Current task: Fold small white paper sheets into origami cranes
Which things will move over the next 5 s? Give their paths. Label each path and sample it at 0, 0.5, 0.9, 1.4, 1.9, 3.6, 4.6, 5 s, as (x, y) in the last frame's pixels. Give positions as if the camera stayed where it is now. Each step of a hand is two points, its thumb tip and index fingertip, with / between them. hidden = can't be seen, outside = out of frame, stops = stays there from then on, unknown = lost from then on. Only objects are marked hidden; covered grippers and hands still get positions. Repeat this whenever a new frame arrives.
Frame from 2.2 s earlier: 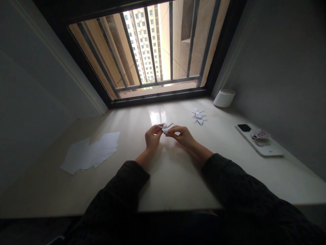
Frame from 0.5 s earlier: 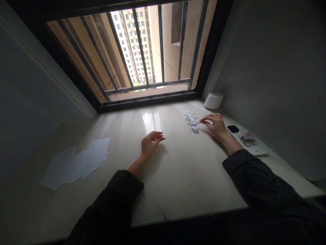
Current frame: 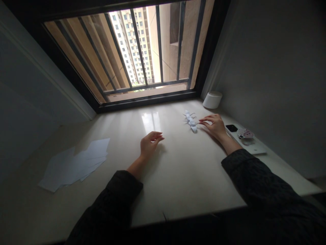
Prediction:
right hand: (200, 122)/(200, 120) (201, 121)/(201, 119) (202, 121)/(201, 119) (202, 122)/(203, 119) (200, 125)/(200, 120) (162, 146)/(160, 142) (167, 131)/(166, 136) (165, 133)/(166, 135)

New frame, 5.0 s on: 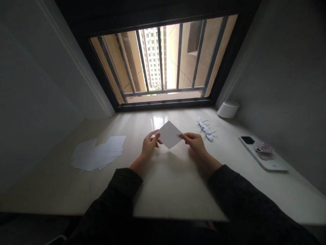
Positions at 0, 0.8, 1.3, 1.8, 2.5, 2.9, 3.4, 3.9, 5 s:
square white paper sheet: (170, 135) (172, 132) (169, 133) (169, 134) (170, 139) (170, 140) (168, 144) (167, 138) (164, 137)
left hand: (160, 134)/(159, 131) (162, 136)/(161, 138) (163, 136)/(158, 130) (162, 136)/(160, 132) (166, 139)/(165, 132) (167, 139)/(164, 133) (166, 139)/(165, 136) (163, 135)/(162, 135) (158, 134)/(157, 137)
right hand: (180, 135)/(180, 137) (182, 134)/(182, 137) (178, 137)/(181, 139) (178, 137)/(179, 133) (176, 140)/(176, 133) (176, 140)/(175, 133) (175, 142)/(173, 136) (171, 139)/(171, 137) (166, 140)/(167, 145)

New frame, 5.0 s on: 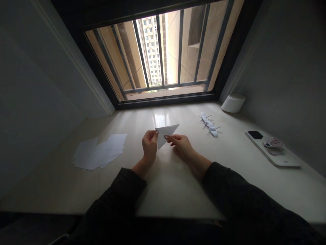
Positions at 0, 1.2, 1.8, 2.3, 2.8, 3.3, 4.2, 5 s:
square white paper sheet: (164, 133) (170, 129) (171, 131) (170, 131) (170, 131) (172, 128) stops
left hand: (158, 131)/(158, 134) (170, 137)/(169, 139) (169, 137)/(169, 138) (168, 136)/(167, 139) (167, 136)/(165, 140) (171, 137)/(170, 136) (160, 131)/(159, 132) (169, 136)/(169, 138)
right hand: (166, 136)/(168, 141) (172, 133)/(175, 140) (183, 125)/(185, 133) (186, 124)/(181, 129) (172, 135)/(172, 139) (172, 133)/(174, 136) (174, 132)/(176, 136) (171, 135)/(172, 137)

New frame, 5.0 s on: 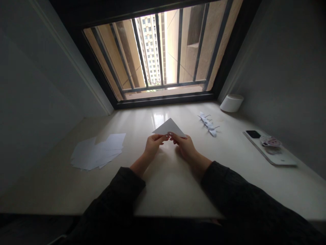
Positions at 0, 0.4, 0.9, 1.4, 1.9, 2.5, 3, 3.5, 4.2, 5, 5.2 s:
square white paper sheet: (170, 127) (171, 127) (174, 126) (172, 126) (167, 131) (167, 130) (167, 131) (170, 132) (168, 129) (163, 133) (163, 133)
left hand: (168, 136)/(168, 138) (161, 130)/(160, 133) (160, 130)/(162, 133) (152, 126)/(156, 128) (163, 133)/(163, 136) (162, 132)/(162, 135) (164, 134)/(163, 136) (167, 139)/(167, 128) (160, 131)/(160, 133) (153, 128)/(153, 131) (153, 128)/(152, 131)
right hand: (171, 134)/(171, 136) (171, 133)/(172, 136) (175, 129)/(176, 135) (177, 127)/(177, 136) (176, 128)/(177, 136) (172, 133)/(175, 123) (169, 137)/(172, 133) (171, 136)/(171, 133) (171, 139)/(171, 132) (173, 135)/(172, 130) (174, 135)/(173, 132)

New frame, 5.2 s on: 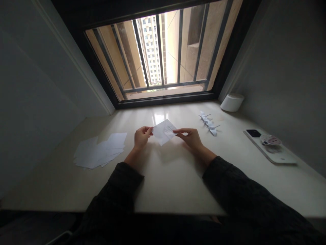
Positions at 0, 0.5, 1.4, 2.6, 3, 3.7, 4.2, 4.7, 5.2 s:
square white paper sheet: (165, 132) (165, 126) (168, 125) (167, 133) (169, 134) (173, 135) (173, 136) (173, 136) (166, 132)
left hand: (154, 127)/(153, 130) (154, 126)/(154, 122) (159, 129)/(157, 124) (164, 131)/(162, 127) (166, 133)/(165, 131) (167, 132)/(168, 132) (168, 133)/(168, 134) (167, 133)/(168, 133) (160, 129)/(161, 130)
right hand: (175, 134)/(174, 131) (176, 130)/(176, 129) (179, 127)/(179, 125) (175, 130)/(175, 127) (176, 130)/(177, 126) (172, 133)/(171, 135) (172, 133)/(171, 136) (172, 133)/(171, 136) (169, 135)/(170, 139)

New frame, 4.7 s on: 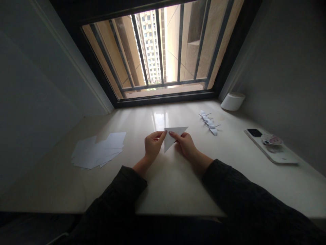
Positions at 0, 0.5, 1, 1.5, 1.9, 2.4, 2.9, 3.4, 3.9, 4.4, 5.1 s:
square white paper sheet: (172, 135) (165, 132) (167, 131) (169, 127) (168, 128) (165, 128) (167, 134) (168, 126) (167, 128) (167, 127) (171, 125)
left hand: (166, 133)/(167, 133) (159, 128)/(160, 130) (162, 130)/(163, 130) (170, 135)/(169, 138) (168, 135)/(167, 137) (162, 133)/(161, 136) (165, 137)/(161, 138) (167, 134)/(167, 135) (158, 128)/(158, 129) (154, 125)/(153, 127) (146, 123)/(148, 127)
right hand: (171, 132)/(170, 135) (168, 134)/(169, 139) (169, 133)/(171, 138) (173, 130)/(174, 135) (178, 126)/(180, 131) (177, 129)/(176, 132) (170, 138)/(172, 138) (170, 134)/(168, 136) (167, 136)/(167, 140) (169, 134)/(170, 138) (175, 129)/(176, 134)

